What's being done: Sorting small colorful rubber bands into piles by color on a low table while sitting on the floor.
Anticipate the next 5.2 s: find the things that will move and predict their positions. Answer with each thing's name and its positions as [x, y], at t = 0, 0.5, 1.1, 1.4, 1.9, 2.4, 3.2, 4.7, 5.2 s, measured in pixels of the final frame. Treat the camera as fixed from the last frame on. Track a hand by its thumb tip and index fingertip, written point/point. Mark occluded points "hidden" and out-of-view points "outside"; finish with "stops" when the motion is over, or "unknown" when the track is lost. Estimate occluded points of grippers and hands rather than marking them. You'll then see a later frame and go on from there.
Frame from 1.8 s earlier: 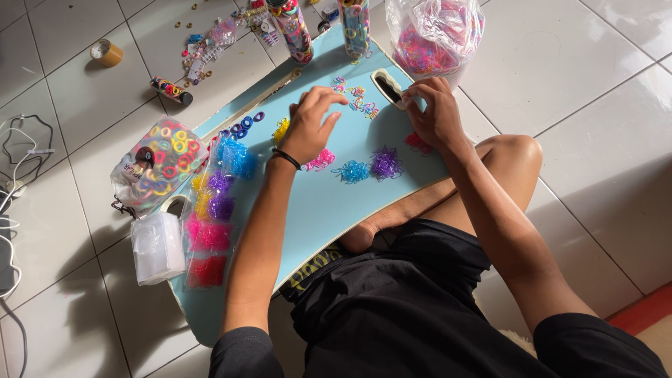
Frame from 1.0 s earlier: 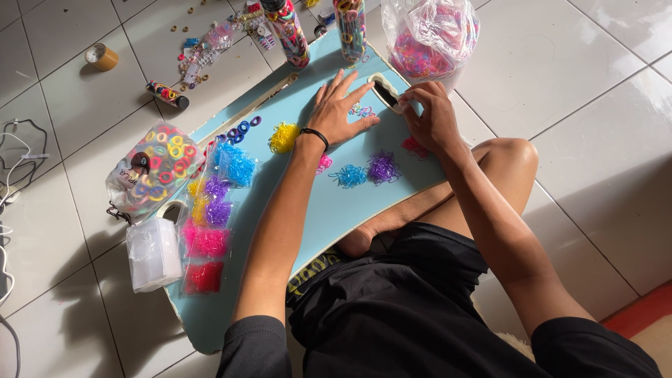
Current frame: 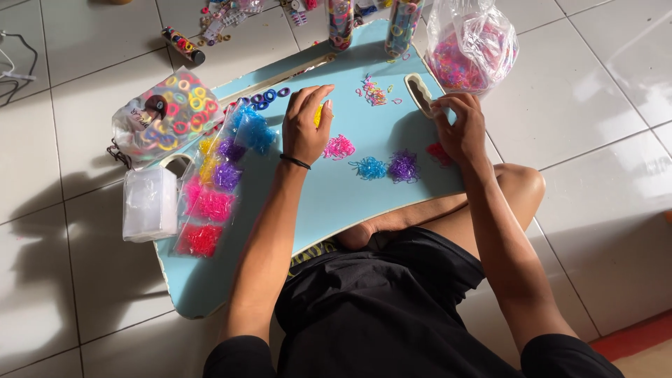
left hand: [328, 100]/[333, 85] [310, 103]/[320, 85] [310, 102]/[315, 82] [310, 103]/[315, 84] [340, 112]/[341, 99] [333, 104]/[358, 93] [368, 89]/[362, 85] [374, 83]/[371, 83] [379, 66]/[378, 72]
right hand: [435, 110]/[434, 108] [398, 103]/[399, 100] [351, 137]/[350, 137] [391, 111]/[378, 109] [446, 111]/[441, 110] [450, 113]/[441, 114] stops

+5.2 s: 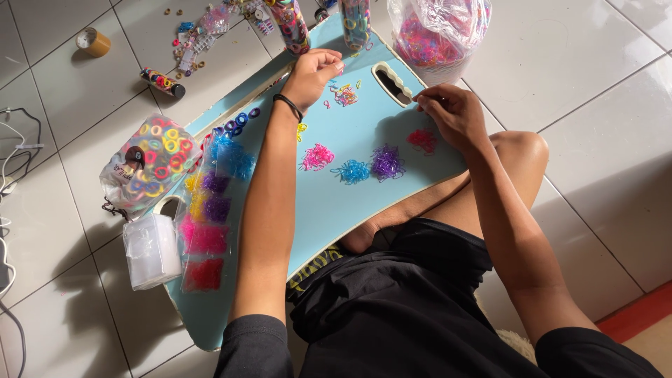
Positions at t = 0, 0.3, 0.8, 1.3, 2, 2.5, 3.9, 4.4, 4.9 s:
red rubber band: [420, 108] [420, 108] [419, 108] [419, 108] [419, 108] [419, 108] [419, 108] [440, 91] [457, 87]
left hand: [341, 64]/[342, 70] [324, 104]/[325, 110] [311, 142]/[317, 147] [318, 153]/[311, 156] [323, 139]/[320, 147] [319, 142]/[325, 147] [333, 142]/[329, 142] [347, 131]/[340, 133] [416, 133]/[412, 130]
right hand: [425, 101]/[416, 103] [424, 99]/[416, 102] [423, 100]/[415, 102] [423, 100]/[415, 102] [424, 102]/[415, 103] [423, 101]/[415, 102] [424, 101]/[414, 102] [445, 79]/[437, 82] [466, 73]/[454, 77]

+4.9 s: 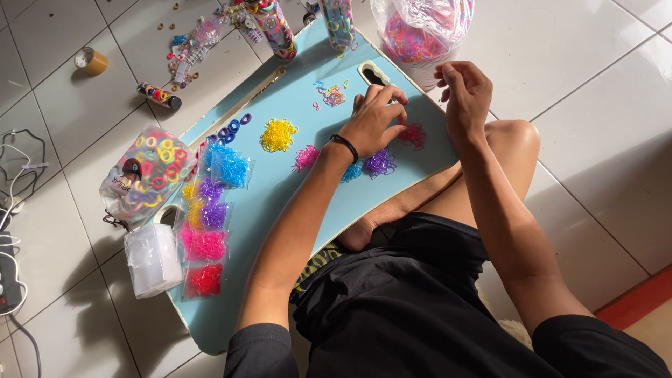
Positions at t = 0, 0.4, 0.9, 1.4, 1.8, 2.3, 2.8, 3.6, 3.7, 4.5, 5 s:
left hand: [405, 130]/[400, 127] [406, 124]/[402, 127] [362, 120]/[365, 120] [325, 168]/[331, 159] [288, 200]/[292, 193] [296, 206]/[287, 188] [294, 205]/[284, 187] [294, 205]/[287, 188] stops
right hand: [448, 68]/[437, 73] [451, 69]/[441, 74] [440, 155]/[436, 138] [436, 164]/[434, 140] [437, 164]/[435, 143] [443, 145]/[441, 139] [435, 143]/[435, 145] [432, 163]/[428, 158] [432, 170]/[433, 161] [336, 156]/[338, 157] [370, 123]/[360, 113]

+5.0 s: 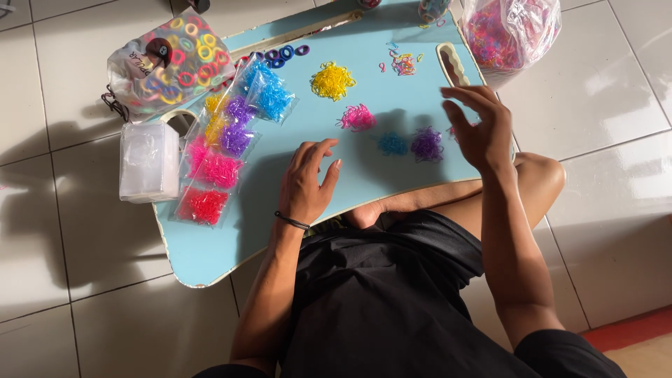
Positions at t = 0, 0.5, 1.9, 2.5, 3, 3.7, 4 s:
left hand: [337, 161]/[337, 142] [365, 77]/[369, 74] [381, 42]/[380, 44] [404, 97]/[397, 104] [346, 91]/[361, 82] [322, 80]/[330, 69] [323, 80]/[331, 70]
right hand: [445, 105]/[441, 91] [500, 116]/[486, 118] [499, 121]/[486, 121] [497, 119]/[487, 118] [485, 111]/[478, 108] [398, 49]/[397, 43] [398, 45]/[402, 42]

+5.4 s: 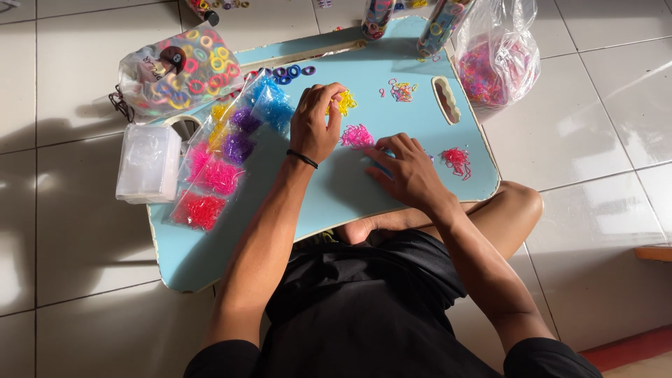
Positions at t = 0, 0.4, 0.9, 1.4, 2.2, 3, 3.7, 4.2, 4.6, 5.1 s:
right hand: [367, 166]/[368, 155] [423, 123]/[420, 123] [401, 92]/[404, 89] [409, 92]/[406, 85] [409, 89]/[410, 88] [420, 110]/[419, 106] [413, 98]/[413, 95] [412, 113]/[404, 112] [415, 104]/[405, 97] [418, 104]/[410, 103]

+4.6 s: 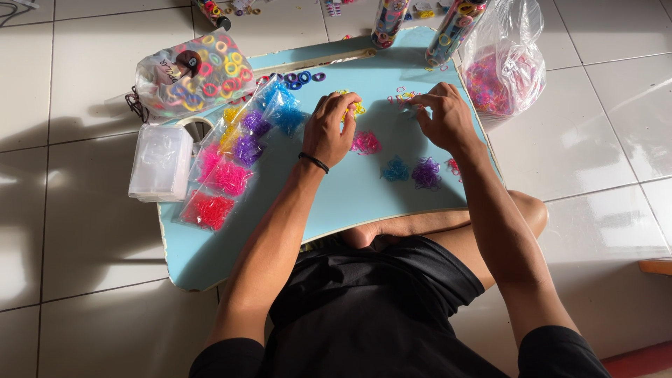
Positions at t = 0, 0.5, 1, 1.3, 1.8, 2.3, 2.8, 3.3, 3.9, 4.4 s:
blue rubber band: hidden hidden hidden hidden hidden hidden [411, 119] [405, 126] [393, 132] hidden
left hand: [348, 112]/[359, 102] [348, 112]/[359, 102] [348, 112]/[359, 102] [348, 112]/[359, 102] [347, 112]/[359, 103] [347, 112]/[359, 103] [348, 112]/[358, 103] [375, 123]/[378, 112] [388, 136]/[387, 135] [383, 134]/[383, 134]
right hand: [422, 111]/[412, 103] [425, 110]/[417, 109] [412, 108]/[412, 104] [416, 102]/[418, 100] [416, 109]/[418, 105] [416, 112]/[420, 112] [417, 118]/[421, 119] [408, 123]/[412, 124] [401, 131]/[399, 131] [417, 96]/[415, 94]

